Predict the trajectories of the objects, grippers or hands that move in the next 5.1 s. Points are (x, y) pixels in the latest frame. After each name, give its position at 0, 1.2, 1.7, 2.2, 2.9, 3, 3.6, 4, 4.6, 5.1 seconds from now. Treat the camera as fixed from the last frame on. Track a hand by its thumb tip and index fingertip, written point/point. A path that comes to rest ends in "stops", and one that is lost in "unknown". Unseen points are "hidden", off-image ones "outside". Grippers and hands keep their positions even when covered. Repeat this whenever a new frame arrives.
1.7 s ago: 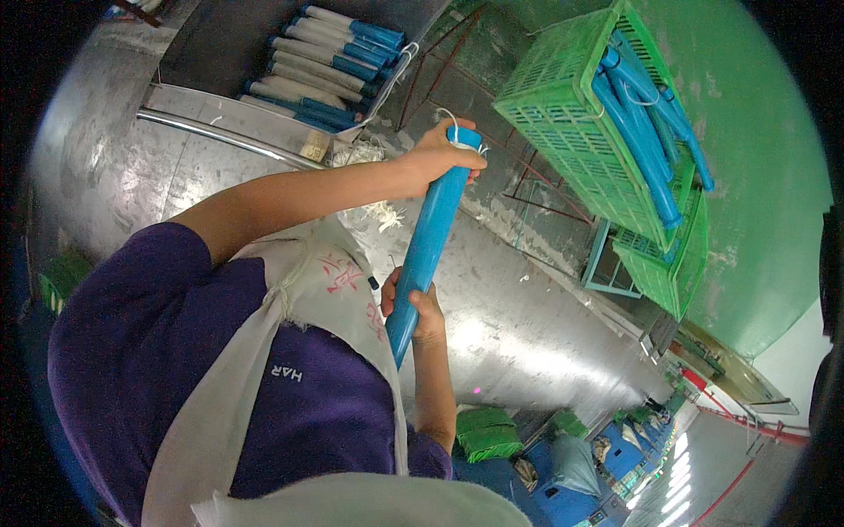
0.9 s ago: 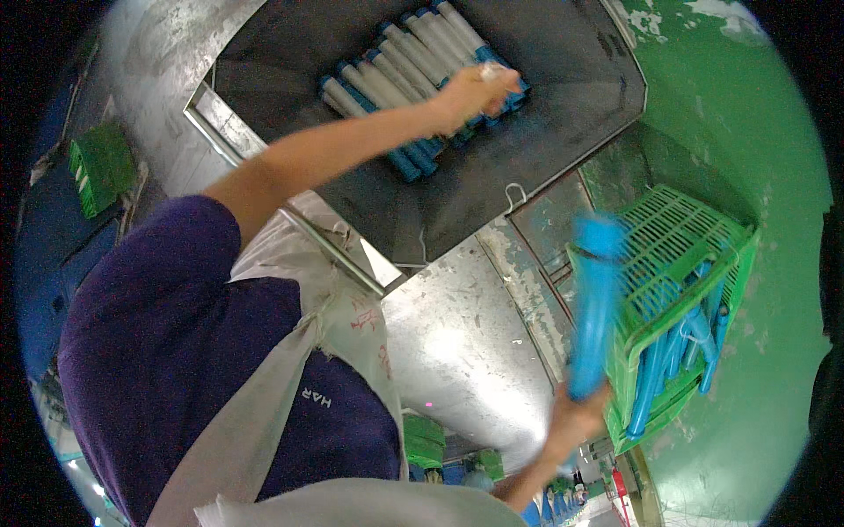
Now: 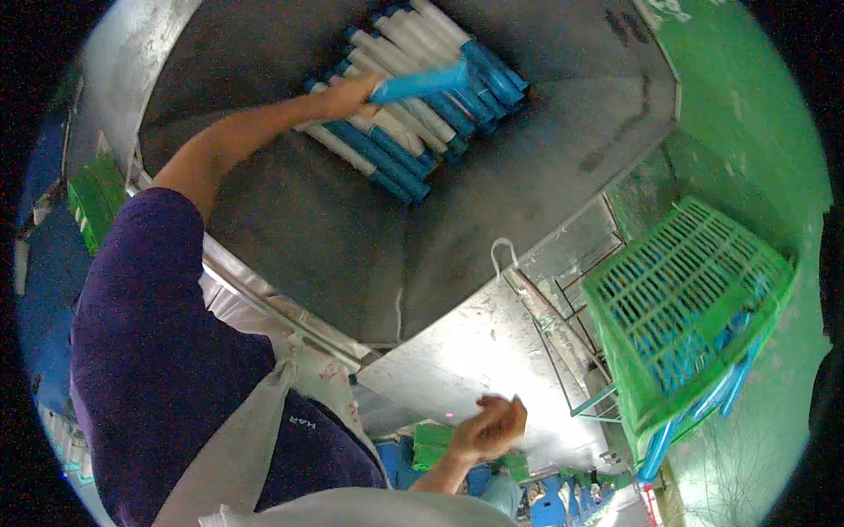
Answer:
blue bobbin tube with white yarn: (380, 92) (391, 387) (467, 496) (459, 453) (449, 397) (436, 407) (593, 405) hidden hidden hidden
bare blue bobbin tube: (369, 149) (369, 149) (369, 149) (369, 149) (369, 149) (369, 149) (369, 149) (369, 149) (353, 168) (467, 154)
blue bobbin tube with white yarn: (359, 162) (359, 162) (359, 162) (359, 162) (359, 162) (359, 162) (359, 162) (359, 162) (345, 178) (418, 99)
left hand: (376, 114)/(384, 89) (410, 411)/(412, 375) (412, 461)/(449, 457) (462, 415)/(478, 358) (521, 295)/(528, 270) (527, 286)/(535, 257) (450, 108)/(450, 101) (372, 152)/(401, 140) (333, 188)/(375, 167) (478, 141)/(507, 44)
right hand: (500, 406)/(509, 398) (355, 437)/(358, 428) (452, 481)/(459, 488) (450, 447)/(467, 460) (422, 415)/(429, 405) (419, 441)/(407, 423) (551, 443)/(585, 438) (637, 467)/(653, 484) (492, 412)/(511, 413) (321, 291)/(402, 269)

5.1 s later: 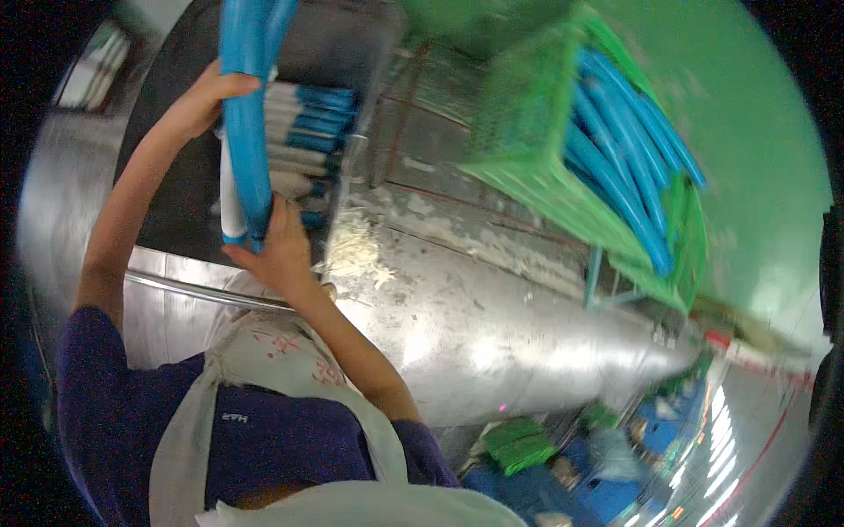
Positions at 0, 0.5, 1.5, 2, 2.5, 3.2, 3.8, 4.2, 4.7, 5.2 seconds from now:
bare blue bobbin tube: (260, 99) (710, 282) hidden hidden hidden hidden hidden hidden hidden hidden
blue bobbin tube with white yarn: (237, 99) (343, 200) (350, 305) (349, 265) (487, 405) (427, 393) (427, 386) (425, 361) (508, 387) (702, 277)
left hand: (253, 86)/(264, 59) (392, 129)/(403, 118) (380, 288)/(379, 265) (373, 297)/(361, 252) (417, 370)/(460, 341) (464, 308)/(439, 248) (453, 289)/(438, 235) (431, 217)/(429, 220) (388, 216)/(374, 200) (264, 126)/(266, 112)
right hand: (245, 244)/(284, 199) (684, 306)/(665, 300) (362, 384)/(356, 372) (363, 392)/(356, 380) (481, 418)/(496, 414) (411, 420)/(426, 415) (416, 415)/(431, 404) (421, 396)/(444, 389) (494, 380)/(491, 382) (654, 395)/(659, 384)

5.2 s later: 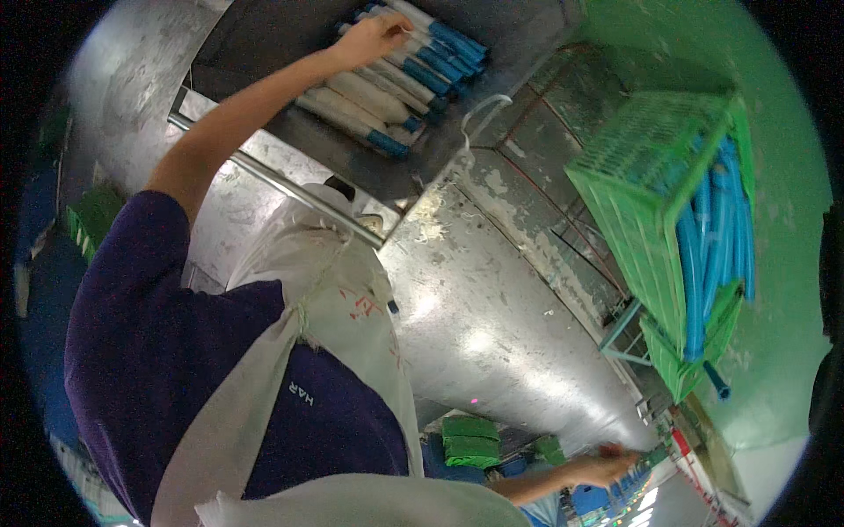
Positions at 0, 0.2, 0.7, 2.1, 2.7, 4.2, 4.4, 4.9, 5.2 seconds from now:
blue bobbin tube with white yarn: (351, 126) (351, 126) (353, 134) (430, 321) (477, 350) (435, 387) (473, 358) (733, 392) hidden
left hand: (407, 43)/(413, 32) (364, 103)/(371, 93) (369, 149)/(381, 139) (466, 278)/(462, 249) (462, 337)/(508, 294) (537, 267)/(543, 214) (525, 192)/(532, 180) (441, 113)/(465, 102) (403, 73)/(412, 62)
right hand: (629, 456)/(636, 449) (566, 347)/(581, 342) (493, 315)/(505, 313) (395, 341)/(398, 329) (472, 407)/(488, 405) (417, 390)/(416, 372) (433, 381)/(438, 373) (659, 499)/(661, 492) (536, 359)/(538, 352)

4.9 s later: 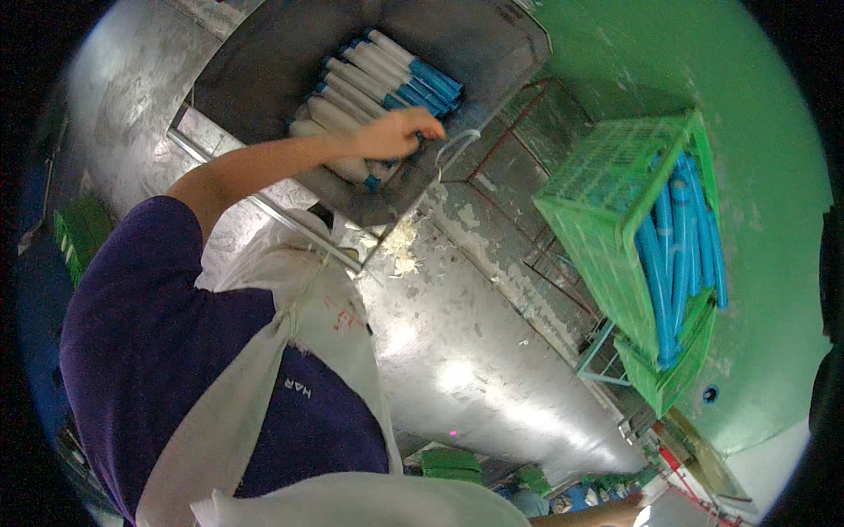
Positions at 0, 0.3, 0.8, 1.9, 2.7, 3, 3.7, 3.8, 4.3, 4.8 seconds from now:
blue bobbin tube with white yarn: (373, 90) (373, 90) (379, 94) (406, 227) (444, 306) (464, 409) (413, 396) (434, 382) (398, 404) (419, 382)
left hand: (416, 144)/(438, 134) (385, 107)/(394, 96) (380, 114)/(398, 100) (448, 181)/(450, 177) (431, 313)/(462, 266) (408, 330)/(445, 322) (498, 331)/(505, 270) (492, 327)/(496, 252) (491, 308)/(507, 266) (481, 258)/(493, 234)
right hand: (646, 503)/(647, 496) (506, 372)/(508, 365) (446, 320)/(457, 311) (406, 260)/(412, 244) (449, 370)/(465, 362) (487, 407)/(489, 403) (390, 385)/(397, 371) (416, 370)/(436, 376) (389, 402)/(381, 380) (397, 380)/(405, 370)

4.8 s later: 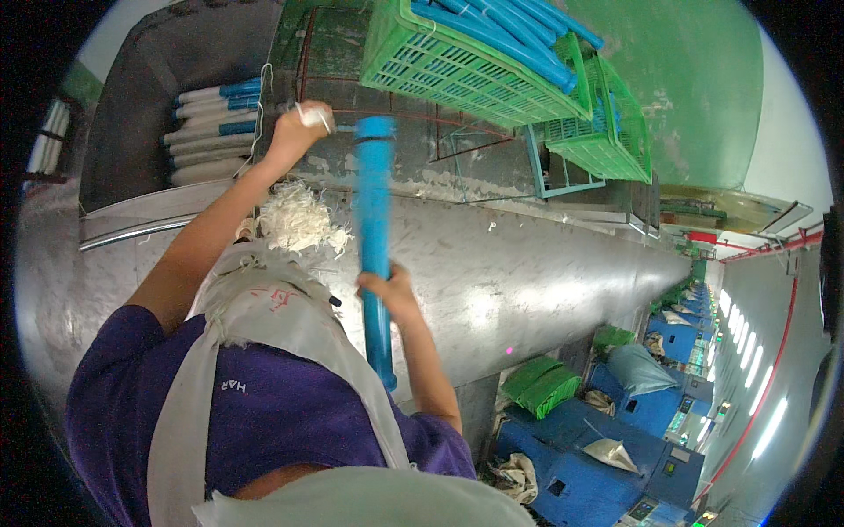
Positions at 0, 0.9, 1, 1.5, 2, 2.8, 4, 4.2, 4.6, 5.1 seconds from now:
blue bobbin tube with white yarn: hidden (216, 145) (217, 147) (195, 86) (267, 122) (274, 123) (365, 254) (358, 241) (362, 249) (360, 267)
left hand: (337, 128)/(334, 109) (233, 152)/(232, 133) (232, 158)/(234, 136) (210, 73)/(203, 67) (274, 38)/(294, 63) (295, 129)/(288, 105) (367, 134)/(364, 123) (365, 143)/(355, 120) (359, 132)/(351, 116) (339, 123)/(339, 128)
right hand: (364, 280)/(367, 271) (387, 212)/(399, 207) (379, 212)/(392, 208) (327, 144)/(328, 135) (287, 76)/(285, 68) (345, 258)/(338, 237) (356, 299)/(372, 292) (355, 285)/(376, 279) (358, 290)/(378, 281) (357, 310)/(356, 303)

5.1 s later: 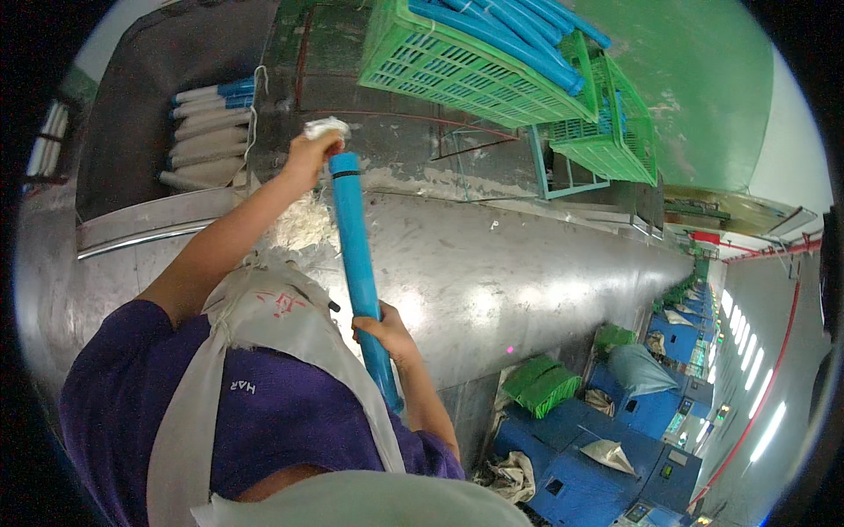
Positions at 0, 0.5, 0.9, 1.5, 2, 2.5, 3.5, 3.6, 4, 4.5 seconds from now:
blue bobbin tube with white yarn: (360, 279) (681, 134) hidden hidden hidden hidden hidden hidden hidden hidden
dark green bobbin tube with white yarn: (183, 111) (183, 111) (183, 111) (202, 79) (223, 35) (292, 151) (383, 209) (398, 218) (378, 231) (475, 206)
left hand: (337, 132)/(338, 137) (251, 115)/(256, 98) (231, 192)/(233, 181) (235, 122)/(236, 100) outside (356, 12)/(365, 31) (360, 241)/(395, 198) (346, 239)/(379, 202) (369, 166)/(347, 144) (314, 186)/(327, 161)
right hand: (357, 322)/(356, 314) (682, 215)/(685, 215) (395, 191)/(404, 189) (358, 197)/(360, 191) (307, 68)/(305, 58) (357, 75)/(355, 64) (426, 212)/(418, 185) (450, 230)/(448, 216) (393, 279)/(411, 270) (476, 222)/(478, 224)

